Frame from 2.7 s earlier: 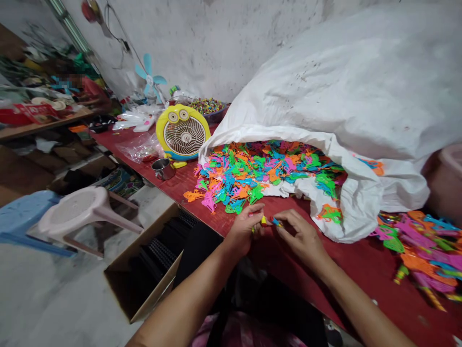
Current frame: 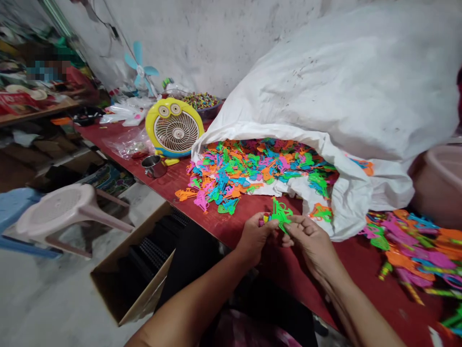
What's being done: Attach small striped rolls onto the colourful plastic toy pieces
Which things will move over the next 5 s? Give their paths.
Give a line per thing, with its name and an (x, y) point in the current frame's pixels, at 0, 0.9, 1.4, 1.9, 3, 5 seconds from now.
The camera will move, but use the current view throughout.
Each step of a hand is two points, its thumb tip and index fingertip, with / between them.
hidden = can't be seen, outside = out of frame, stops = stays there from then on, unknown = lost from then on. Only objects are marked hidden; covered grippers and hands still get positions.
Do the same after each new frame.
blue-tipped striped roll: (266, 219) (285, 227) (292, 229) hidden hidden hidden
yellow striped roll: (262, 222) (278, 226) (285, 232) (275, 219) (291, 230) hidden
green plastic toy piece: (280, 216) (306, 225) (310, 226) hidden hidden hidden
left hand: (282, 221)/(276, 222) (295, 230)/(290, 226) (293, 233)/(295, 229) (284, 222)/(285, 223) (300, 232)/(303, 229) (272, 218)/(273, 217)
right hand: (285, 224)/(286, 221) (300, 234)/(299, 236) (309, 232)/(309, 238) (385, 218)/(386, 201) (315, 234)/(314, 236) outside

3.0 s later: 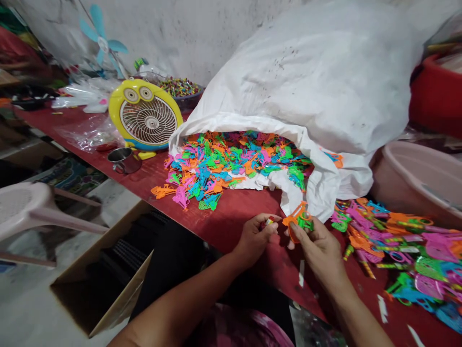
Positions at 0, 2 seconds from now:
left hand: (278, 225)/(281, 221) (252, 212)/(253, 211)
right hand: (292, 226)/(291, 228) (445, 213)/(449, 199)

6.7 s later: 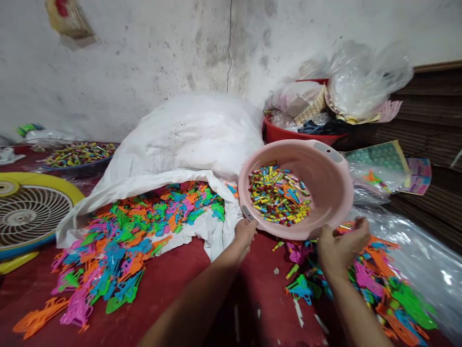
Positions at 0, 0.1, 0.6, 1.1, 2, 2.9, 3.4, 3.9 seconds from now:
left hand: (255, 221)/(255, 227) (256, 224)/(256, 230) (255, 223)/(255, 230) (256, 224)/(256, 230) (254, 223)/(256, 232) (228, 262)/(230, 251) (213, 275)/(216, 270) (226, 267)/(227, 258)
right hand: (321, 224)/(344, 211) (314, 216)/(328, 198) (291, 196)/(288, 190) unknown

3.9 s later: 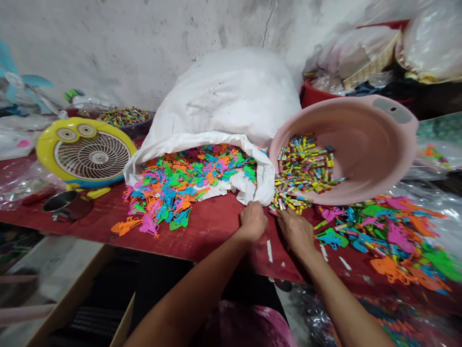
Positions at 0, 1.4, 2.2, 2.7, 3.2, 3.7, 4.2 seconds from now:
left hand: (261, 215)/(261, 209) (266, 211)/(259, 211) (268, 210)/(261, 213) (260, 207)/(253, 209) (270, 211)/(263, 212) (272, 211)/(265, 210) (274, 209)/(267, 208)
right hand: (279, 216)/(279, 215) (279, 222)/(277, 221) (280, 214)/(281, 216) (272, 216)/(273, 214) (280, 212)/(280, 212) (281, 210)/(281, 213) (286, 208)/(285, 208)

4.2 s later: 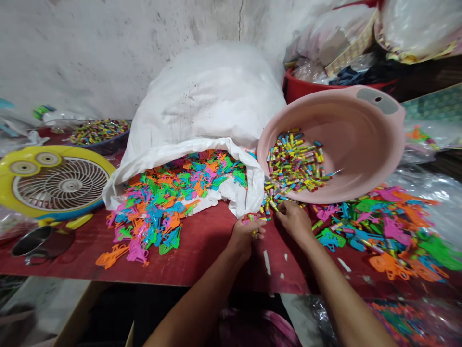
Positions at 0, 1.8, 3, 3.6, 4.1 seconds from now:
bunch of striped rolls: (251, 223) hidden (171, 251) (172, 249) (190, 242)
blue plastic toy piece: hidden hidden hidden (183, 240) (205, 233)
right hand: (279, 213)/(279, 213) (240, 234)/(236, 227) (162, 226)/(158, 207) (195, 228)/(189, 220) (211, 220)/(214, 223)

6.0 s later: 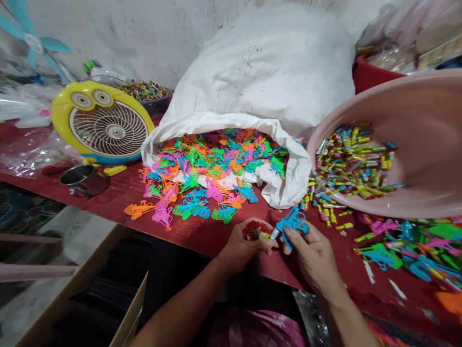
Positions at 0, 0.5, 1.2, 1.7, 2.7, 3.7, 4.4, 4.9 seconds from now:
bunch of striped rolls: (256, 232) (253, 223) (223, 220) (237, 216) (258, 225) (216, 212) (227, 215) (254, 223)
blue plastic toy piece: (292, 224) (409, 228) hidden hidden hidden hidden hidden hidden
blue plastic toy piece: (247, 193) (247, 193) (247, 193) (260, 209) (288, 223) (360, 230) stops
orange plastic toy piece: hidden hidden hidden (244, 194) (244, 194) (244, 194) (258, 192) (285, 222)
left hand: (277, 240)/(273, 231) (271, 229)/(263, 218) (239, 217)/(234, 215) (250, 215)/(244, 212) (275, 229)/(266, 227) (235, 210)/(232, 208) (246, 214)/(239, 211) (271, 225)/(266, 219)
right hand: (289, 229)/(287, 235) (383, 225)/(381, 233) (256, 204)/(254, 195) (266, 220)/(263, 225) (285, 234)/(285, 230) (377, 225)/(396, 218) (260, 201)/(269, 208) (279, 232)/(279, 223)

